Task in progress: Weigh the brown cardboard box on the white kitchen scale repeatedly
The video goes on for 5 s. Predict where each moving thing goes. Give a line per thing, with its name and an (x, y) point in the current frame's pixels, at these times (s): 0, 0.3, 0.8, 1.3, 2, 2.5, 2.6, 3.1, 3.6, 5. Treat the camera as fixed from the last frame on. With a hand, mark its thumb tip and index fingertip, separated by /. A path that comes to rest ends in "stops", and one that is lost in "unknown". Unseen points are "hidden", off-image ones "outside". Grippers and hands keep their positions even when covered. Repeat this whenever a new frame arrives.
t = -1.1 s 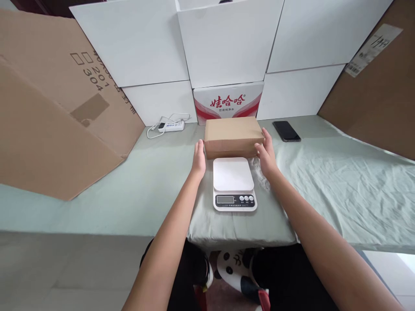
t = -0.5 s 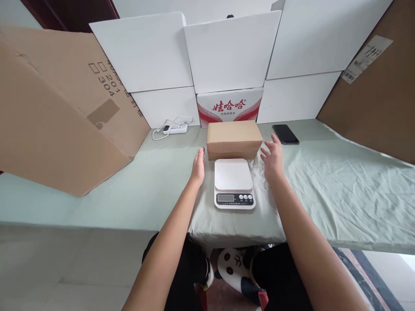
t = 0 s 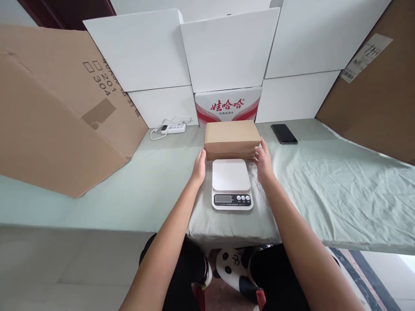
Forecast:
small brown cardboard box: (232, 139) (230, 134) (239, 151) (235, 158) (236, 159) (236, 159) (236, 159) (236, 160) (235, 160) (236, 153)
left hand: (203, 148)/(208, 144) (201, 147)/(205, 142) (201, 171)/(205, 165) (194, 174)/(201, 175) (197, 172)/(200, 176) (178, 165)/(187, 167) (177, 164)/(187, 166) (192, 166)/(204, 163) (187, 164)/(197, 163) (181, 164)/(202, 160)
right hand: (254, 147)/(258, 137) (251, 146)/(257, 133) (274, 165)/(276, 155) (277, 169)/(273, 163) (270, 170)/(273, 162) (291, 166)/(291, 161) (291, 165)/(287, 160) (265, 175)/(271, 154) (280, 170)/(284, 152) (273, 166)/(272, 149)

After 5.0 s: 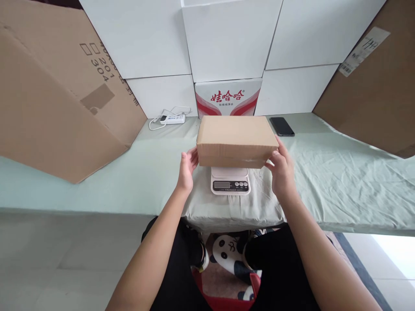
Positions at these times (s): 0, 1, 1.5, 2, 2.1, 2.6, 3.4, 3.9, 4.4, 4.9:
small brown cardboard box: (236, 141) (230, 129) (230, 131) (230, 130) (230, 130) (230, 128) (239, 146) (241, 148) (239, 148) (238, 148)
left hand: (182, 150)/(203, 148) (197, 134)/(210, 133) (194, 135)/(202, 132) (200, 136)/(210, 134) (199, 136)/(210, 134) (199, 134)/(208, 133) (193, 162)/(204, 152) (198, 162)/(208, 155) (195, 160)/(205, 155) (194, 159)/(204, 155)
right hand: (270, 152)/(270, 137) (248, 138)/(254, 123) (252, 136)/(259, 123) (250, 140)/(263, 123) (249, 138)/(262, 124) (247, 137)/(259, 123) (265, 162)/(280, 143) (270, 163)/(279, 144) (268, 165)/(275, 147) (268, 164)/(274, 147)

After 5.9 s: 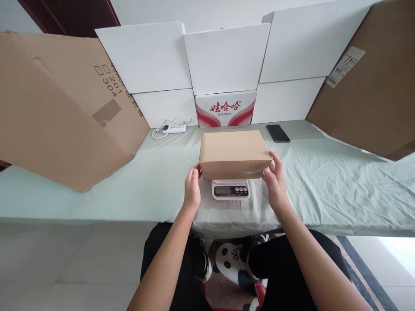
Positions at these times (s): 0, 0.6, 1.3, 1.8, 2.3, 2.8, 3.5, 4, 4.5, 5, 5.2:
small brown cardboard box: (235, 155) (235, 155) (235, 155) (235, 155) (235, 155) (235, 155) (235, 155) (236, 152) (229, 130) (230, 138) (230, 138)
left hand: (194, 166)/(203, 162) (195, 166)/(200, 162) (193, 165)/(201, 162) (192, 166)/(199, 163) (192, 166)/(199, 163) (189, 167)/(193, 163) (197, 171)/(200, 177) (200, 166)/(205, 170) (202, 147)/(205, 148) (203, 147)/(208, 152) (205, 145)/(207, 142)
right hand: (264, 167)/(268, 152) (270, 165)/(275, 151) (270, 165)/(270, 153) (270, 164)/(269, 153) (270, 164)/(268, 152) (271, 163)/(269, 152) (270, 163)/(266, 153) (260, 163)/(270, 147) (248, 139)/(257, 124) (248, 144)/(253, 133) (248, 144)/(253, 132)

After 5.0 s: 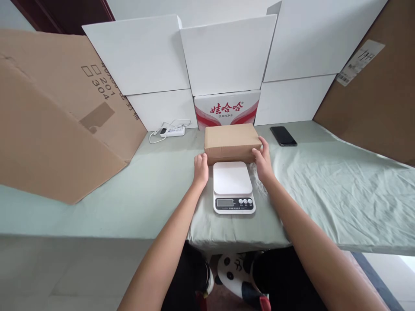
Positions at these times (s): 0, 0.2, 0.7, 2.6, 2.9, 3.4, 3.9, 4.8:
small brown cardboard box: (232, 143) (231, 142) (231, 143) (231, 142) (232, 136) (237, 156) (235, 163) (237, 164)
left hand: (203, 153)/(208, 158) (205, 151)/(207, 147) (207, 150)/(208, 145) unknown
right hand: (252, 149)/(257, 137) (252, 149)/(257, 136) (250, 150)/(254, 137) (251, 149)/(253, 137) (253, 146)/(257, 131) (265, 168)/(267, 151) (266, 178)/(265, 159) (268, 179)/(267, 159)

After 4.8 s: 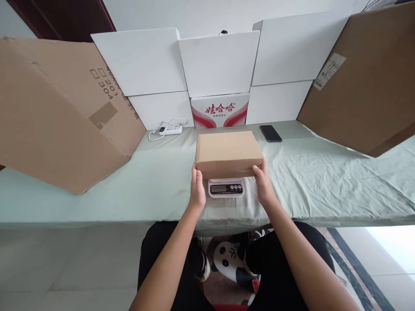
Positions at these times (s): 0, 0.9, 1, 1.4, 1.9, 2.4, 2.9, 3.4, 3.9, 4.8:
left hand: (196, 168)/(198, 156) (195, 167)/(198, 156) (194, 167)/(197, 156) (180, 165)/(182, 156) (177, 165)/(181, 156) (179, 166)/(182, 156) (181, 165)/(186, 156) (184, 165)/(189, 156) (185, 164)/(191, 156) (187, 165)/(194, 157)
right hand: (253, 164)/(253, 150) (253, 164)/(253, 149) (253, 164)/(254, 149) (273, 159)/(274, 148) (273, 158)/(272, 149) (271, 159)/(269, 150) (269, 159)/(266, 150) (270, 159)/(265, 151) (268, 158)/(261, 152) (265, 159)/(258, 153)

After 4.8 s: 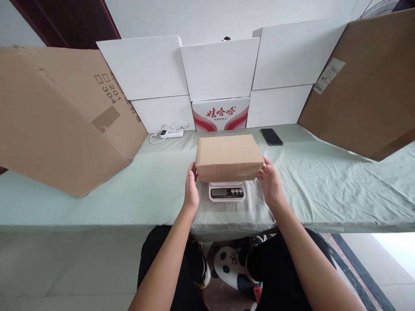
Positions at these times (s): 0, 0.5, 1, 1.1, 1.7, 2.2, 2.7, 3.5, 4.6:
left hand: (188, 168)/(195, 160) (189, 169)/(198, 160) (190, 169)/(198, 160) (190, 169)/(198, 160) (194, 170)/(199, 160) stops
right hand: (265, 163)/(259, 157) (264, 163)/(258, 157) (263, 163)/(253, 158) (262, 164)/(252, 158) (256, 167)/(251, 157) (253, 168)/(252, 155) stops

